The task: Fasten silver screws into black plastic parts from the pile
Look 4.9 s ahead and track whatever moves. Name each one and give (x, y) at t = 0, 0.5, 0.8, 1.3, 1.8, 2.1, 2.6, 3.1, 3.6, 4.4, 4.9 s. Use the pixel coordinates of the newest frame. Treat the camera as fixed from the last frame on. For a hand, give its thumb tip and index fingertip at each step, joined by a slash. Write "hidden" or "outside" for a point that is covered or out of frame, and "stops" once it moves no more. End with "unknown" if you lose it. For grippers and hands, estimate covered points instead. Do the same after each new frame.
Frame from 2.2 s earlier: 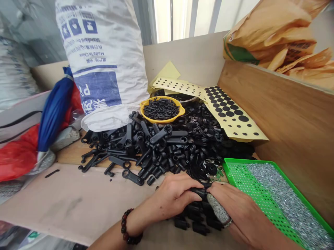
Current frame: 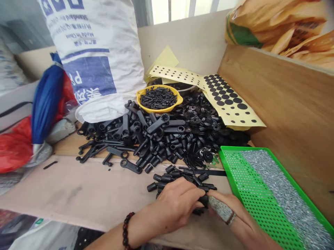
black cylindrical plastic part: (204, 200) (200, 212) (202, 215) hidden hidden hidden hidden hidden hidden hidden hidden
black cylindrical plastic part: hidden hidden hidden hidden hidden hidden hidden hidden hidden (190, 156) (201, 169)
left hand: (199, 203)/(206, 199) (206, 215)/(207, 213) (202, 217)/(205, 215) (192, 189)/(194, 187) (181, 166)/(181, 171) (179, 163)/(180, 170) (200, 164)/(196, 167) (181, 156)/(183, 160) (173, 159)/(172, 163) (190, 148)/(192, 151) (203, 167)/(204, 167)
right hand: (214, 202)/(209, 214) (216, 225)/(208, 225) (214, 223)/(207, 227) (229, 193)/(208, 180) (223, 181)/(206, 177) (223, 177)/(206, 175) (217, 179)/(202, 171) (221, 172)/(206, 163) (225, 175)/(207, 168) (222, 181)/(208, 180) (219, 177)/(211, 183)

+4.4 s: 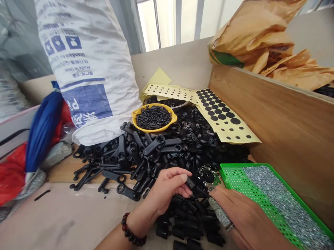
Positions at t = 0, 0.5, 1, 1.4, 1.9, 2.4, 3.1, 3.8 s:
black cylindrical plastic part: (190, 183) (204, 199) (208, 206) (210, 215) (209, 218) (211, 226) (211, 227) (206, 219)
left hand: (190, 175)/(192, 176) (204, 199)/(206, 195) (205, 208)/(211, 204) (208, 210)/(211, 212) (208, 220)/(213, 216) (210, 227)/(215, 225) (211, 230)/(213, 221) (207, 220)/(206, 213)
right hand: (228, 212)/(212, 211) (224, 208)/(216, 215) (222, 218)/(213, 223) (226, 230)/(218, 233) (222, 237)/(216, 244) (223, 245)/outside (227, 244)/outside (223, 234)/(218, 243)

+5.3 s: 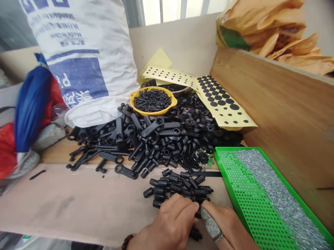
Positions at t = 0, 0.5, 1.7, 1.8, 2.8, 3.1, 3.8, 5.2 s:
black cylindrical plastic part: hidden hidden hidden hidden hidden hidden (201, 172) (202, 181)
left hand: (193, 215)/(202, 210) (188, 190)/(188, 189) (192, 148)/(195, 154) (192, 143)/(195, 149) (176, 164)/(175, 167) (186, 158)/(190, 154) (202, 169)/(201, 169) (205, 181)/(206, 178)
right hand: (207, 222)/(207, 230) (219, 175)/(208, 173) (206, 151)/(199, 152) (205, 151)/(196, 151) (223, 170)/(206, 165) (222, 176)/(206, 171) (215, 179)/(207, 183) unknown

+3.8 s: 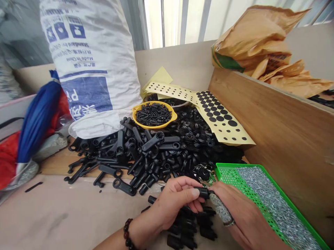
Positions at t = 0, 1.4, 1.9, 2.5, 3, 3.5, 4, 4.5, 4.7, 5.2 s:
black cylindrical plastic part: (202, 193) (204, 203) (206, 206) (208, 209) (208, 208) (208, 213) stops
left hand: (203, 191)/(203, 189) (207, 204)/(208, 199) (210, 206)/(210, 203) (213, 208)/(212, 206) (209, 209)/(211, 205) (208, 213)/(214, 211) (211, 211)/(210, 208) (209, 217)/(212, 213) (207, 217)/(213, 215) (212, 220)/(213, 215)

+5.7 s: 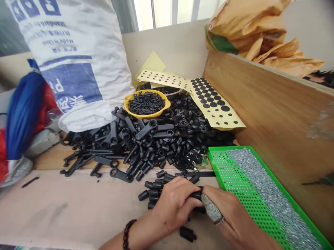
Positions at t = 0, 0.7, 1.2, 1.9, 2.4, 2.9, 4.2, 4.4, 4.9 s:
left hand: (203, 197)/(204, 197) (202, 217)/(203, 210) (199, 221)/(199, 212) (174, 170)/(175, 169) (173, 168)/(175, 166) (171, 167)/(173, 167) (156, 167)/(160, 169) (159, 169)/(162, 170) (174, 173)/(176, 171)
right hand: (209, 203)/(207, 213) (222, 195)/(208, 190) (215, 184)/(202, 183) (193, 168)/(188, 168) (193, 168)/(187, 168) (180, 167)/(184, 165) (206, 166)/(201, 171) (204, 170)/(197, 174) (202, 178)/(198, 185)

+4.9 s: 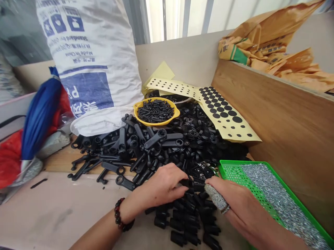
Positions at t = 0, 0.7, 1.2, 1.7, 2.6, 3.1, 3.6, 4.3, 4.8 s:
black cylindrical plastic part: (186, 183) (206, 199) (207, 205) (207, 209) (203, 210) (206, 217) (210, 222) hidden hidden
left hand: (185, 186)/(187, 184) (206, 199)/(209, 196) (207, 207)/(211, 203) (206, 206)/(209, 204) (207, 215)/(210, 206) (209, 220)/(212, 214) (207, 226)/(213, 221) (211, 231)/(214, 222) (176, 180)/(177, 186)
right hand: (217, 195)/(212, 202) (221, 207)/(211, 216) (221, 217)/(214, 220) (224, 225)/(214, 226) (218, 219)/(210, 228) (221, 227)/(215, 232) (217, 231)/(219, 246) (238, 216)/(222, 213) (225, 202)/(222, 209)

